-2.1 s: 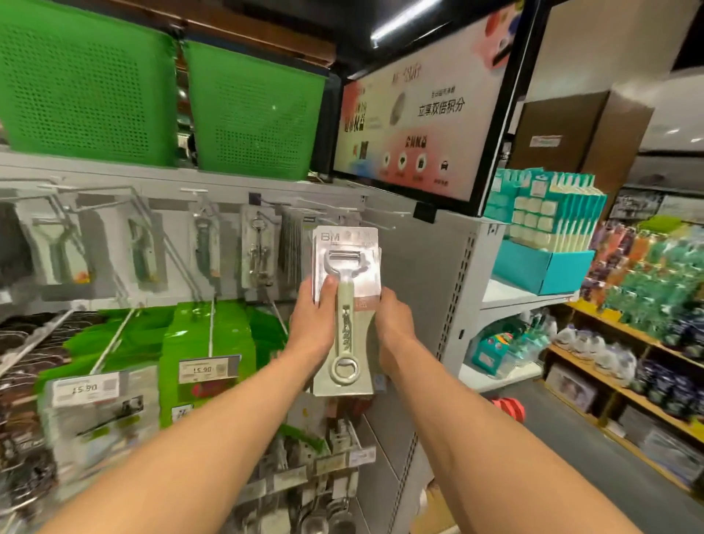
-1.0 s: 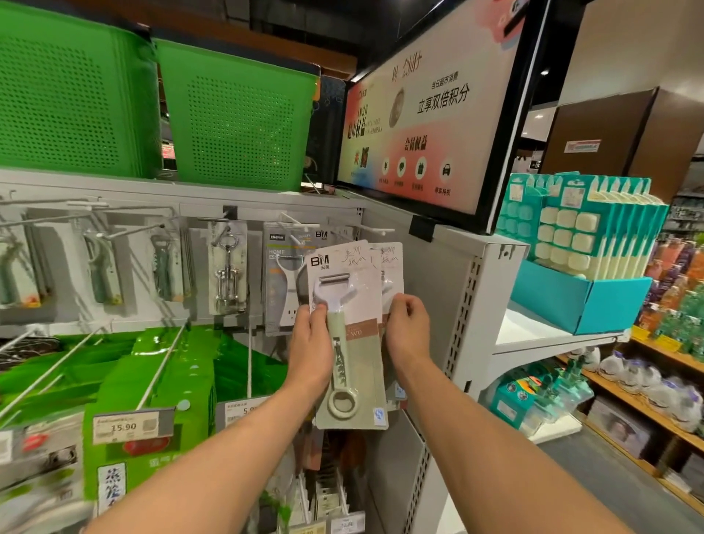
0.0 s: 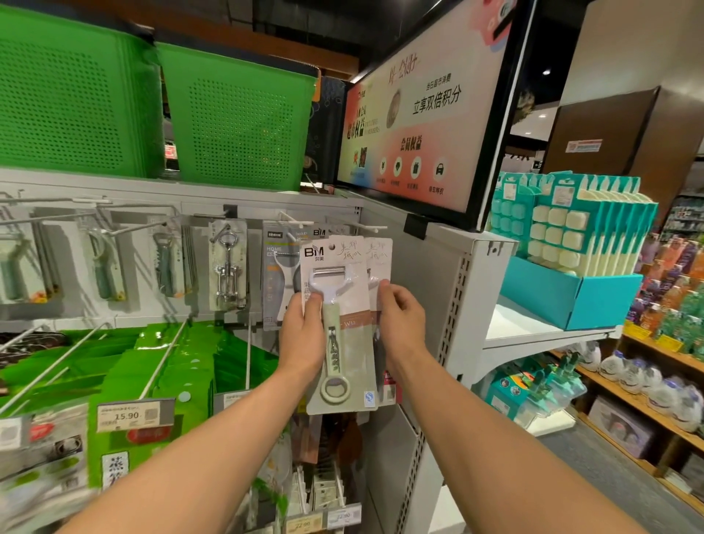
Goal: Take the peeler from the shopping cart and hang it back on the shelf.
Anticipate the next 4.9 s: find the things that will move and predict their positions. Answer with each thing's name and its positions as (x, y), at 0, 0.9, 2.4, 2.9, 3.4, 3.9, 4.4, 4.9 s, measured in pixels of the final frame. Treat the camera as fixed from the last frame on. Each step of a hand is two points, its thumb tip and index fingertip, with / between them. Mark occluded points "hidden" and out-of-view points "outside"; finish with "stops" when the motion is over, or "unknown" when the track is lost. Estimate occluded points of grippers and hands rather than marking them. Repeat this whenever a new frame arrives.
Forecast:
light green BM peeler packs: (340, 325) (335, 318) (353, 301) (357, 293) (350, 283) (336, 265) (331, 263) (330, 278)
left hand: (313, 293)/(326, 293) (315, 288)/(326, 292) (335, 282)/(322, 274) (340, 282)/(337, 268) (340, 268)/(326, 266) (326, 258)/(309, 262) (329, 269)/(313, 270) (377, 340)/(384, 356)
right hand: (386, 285)/(373, 293) (387, 282)/(386, 281) (356, 281)/(372, 274) (356, 279)/(367, 272) (350, 266)/(354, 264) (334, 250)/(339, 256) (357, 265)/(351, 271) (399, 332)/(389, 352)

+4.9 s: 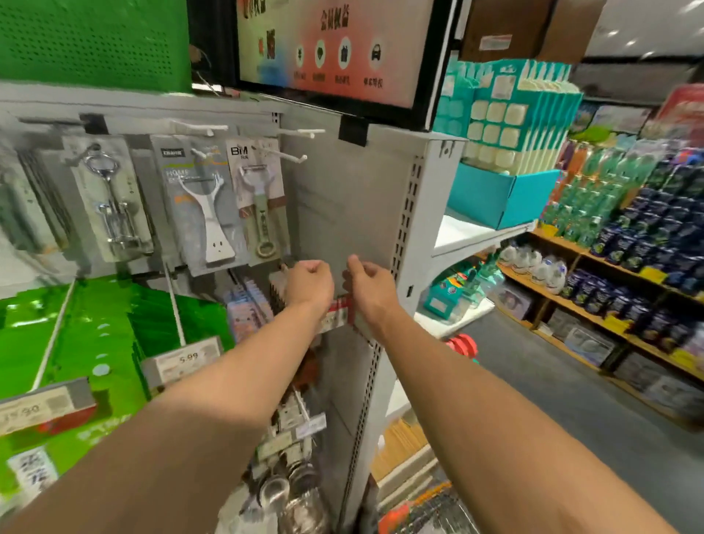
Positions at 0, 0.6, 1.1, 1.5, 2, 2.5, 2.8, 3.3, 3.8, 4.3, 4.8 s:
left hand: (325, 266)/(335, 281) (472, 489)/(466, 513) outside outside outside outside outside outside outside outside outside
right hand: (348, 253)/(340, 275) (499, 520)/outside outside outside outside outside outside outside outside outside outside

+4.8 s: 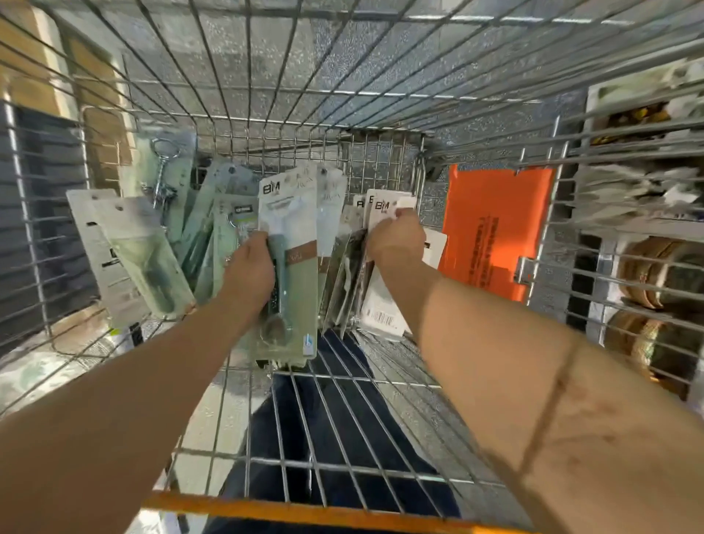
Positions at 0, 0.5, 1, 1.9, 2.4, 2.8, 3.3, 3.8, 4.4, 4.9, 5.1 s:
dark green BM peeler packs: (289, 264) (294, 260) (295, 262) (291, 270) (244, 301) hidden hidden hidden hidden hidden hidden
pink BM peeler pack: (387, 226) (387, 222) (376, 224) (365, 230) (342, 249) hidden hidden hidden hidden hidden hidden
left hand: (255, 226)/(278, 247) (265, 197)/(285, 224) (267, 204)/(285, 232) (256, 215)/(291, 235) (218, 276)/(197, 253) unknown
right hand: (392, 224)/(397, 215) (381, 229)/(397, 230) (369, 218)/(386, 219) (383, 169)/(395, 184) (355, 164)/(352, 176) unknown

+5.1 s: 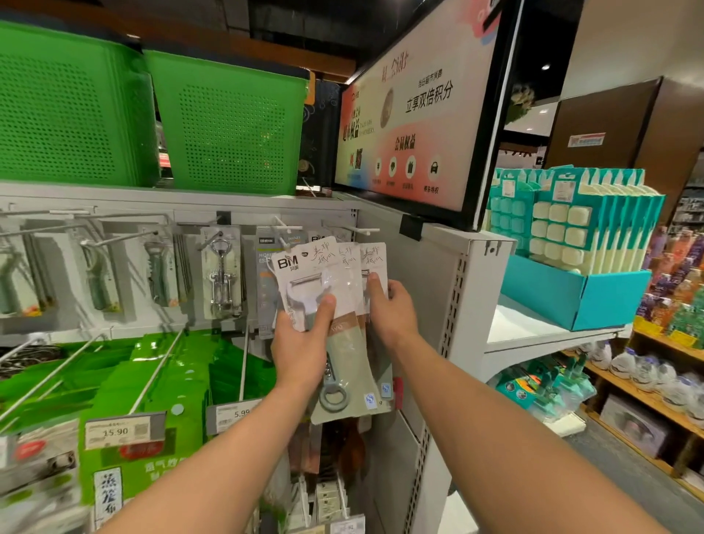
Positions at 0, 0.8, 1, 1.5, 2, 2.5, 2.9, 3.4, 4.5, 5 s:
dark green BM peeler packs: (327, 330) (327, 331) (330, 331) (335, 328) (353, 319) (353, 315) (352, 319) (355, 315) (335, 280) (334, 283)
left hand: (330, 297)/(314, 292) (333, 299)/(317, 293) (336, 301)/(322, 294) (347, 302)/(329, 293) (367, 299)/(347, 290) (349, 296)/(333, 300) (335, 301)/(323, 291) (337, 302)/(322, 284) (330, 265)/(309, 271) (361, 326)/(367, 339)
right hand: (373, 274)/(370, 285) (382, 273)/(372, 282) (381, 271)/(373, 279) (377, 268)/(391, 264) (396, 258)/(363, 271) (353, 276)/(359, 278) (357, 273)/(352, 273) (352, 297)/(366, 278) (333, 272)/(341, 272) (387, 324)/(373, 343)

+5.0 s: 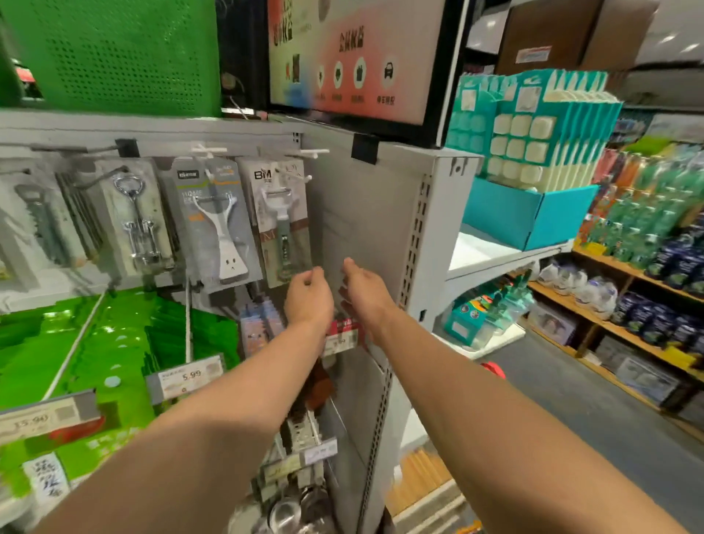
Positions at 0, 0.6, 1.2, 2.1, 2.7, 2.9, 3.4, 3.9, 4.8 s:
left hand: (316, 266)/(325, 280) (449, 509)/(450, 526) outside outside outside outside outside outside outside
right hand: (344, 262)/(331, 283) (484, 529)/outside outside outside outside outside outside outside outside

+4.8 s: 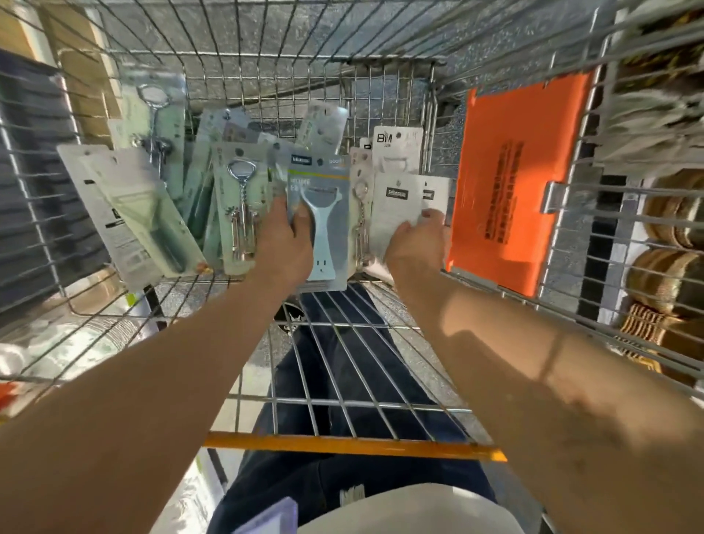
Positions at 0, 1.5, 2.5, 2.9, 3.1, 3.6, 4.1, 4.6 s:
white peeler packs with gray cards: (319, 222) outside hidden hidden hidden hidden hidden hidden
left hand: (299, 210)/(294, 204) outside unknown
right hand: (411, 223)/(423, 216) outside unknown

